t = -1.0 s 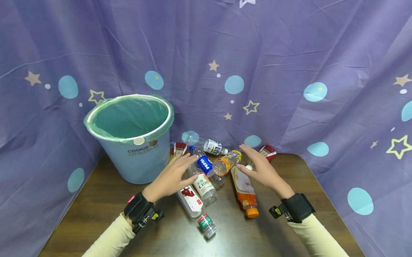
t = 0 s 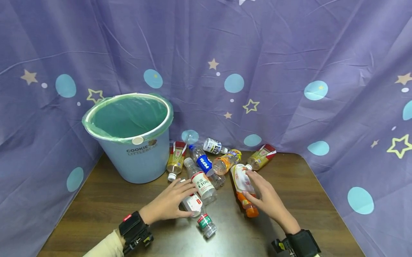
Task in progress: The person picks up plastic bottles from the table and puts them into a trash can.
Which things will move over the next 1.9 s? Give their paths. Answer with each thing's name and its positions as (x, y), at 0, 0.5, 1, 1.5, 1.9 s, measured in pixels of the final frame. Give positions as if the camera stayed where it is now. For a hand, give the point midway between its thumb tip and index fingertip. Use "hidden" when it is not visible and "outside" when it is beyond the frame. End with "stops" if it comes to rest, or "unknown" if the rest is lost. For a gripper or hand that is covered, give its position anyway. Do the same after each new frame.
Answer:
clear bottle with white, red and green label: (195, 208) (197, 210) (202, 204) (202, 168) (206, 122)
left hand: (199, 203) (197, 209) (203, 204) (201, 170) (206, 126)
right hand: (249, 184) (248, 181) (246, 166) stops

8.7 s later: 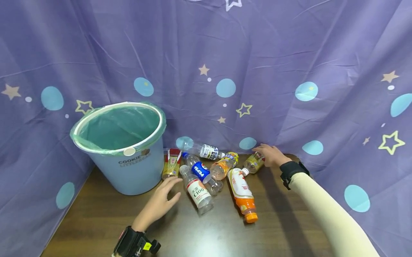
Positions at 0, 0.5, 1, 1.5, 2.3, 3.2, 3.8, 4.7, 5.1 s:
tea bottle with red and gold label: (256, 162) (255, 162) (255, 164) (262, 167) (271, 148) (229, 165) (220, 175) (214, 177) (206, 173)
left hand: (184, 188) (186, 191) (189, 194) (191, 195) (188, 187) (216, 165) (226, 173) (216, 177) (202, 174)
right hand: (264, 156) (261, 159) (264, 161) (273, 167) (279, 154) (241, 169) (228, 176) (221, 178) (230, 175)

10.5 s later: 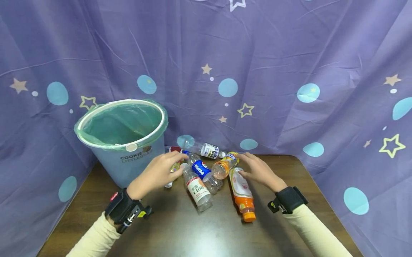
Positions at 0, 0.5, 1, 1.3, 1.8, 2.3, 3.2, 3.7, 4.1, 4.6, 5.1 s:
iced tea bottle with yellow label and cap: (225, 165) (226, 166) (224, 166) (223, 168) (224, 164) (230, 155) (233, 163) (227, 180) (221, 185) (215, 187) (212, 189)
left hand: (190, 164) (186, 183) (184, 189) (185, 191) (186, 192) (189, 193) (199, 187) (203, 172) (215, 175) (216, 185) (212, 189)
right hand: (241, 165) (234, 163) (231, 165) (228, 165) (229, 164) (234, 159) (240, 165) (229, 181) (222, 186) (217, 187) (215, 191)

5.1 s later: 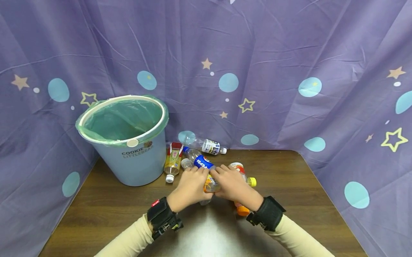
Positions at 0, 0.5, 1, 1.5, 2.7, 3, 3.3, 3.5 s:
iced tea bottle with yellow label and cap: (214, 184) (213, 186) (214, 188) (214, 187) (202, 144) (197, 120) (186, 95) (178, 76)
left hand: (214, 184) (214, 187) (212, 190) (210, 191) (189, 151) (181, 128) (168, 104) (160, 87)
right hand: (216, 186) (216, 187) (219, 190) (221, 189) (259, 180) (261, 183) (263, 186) (262, 187)

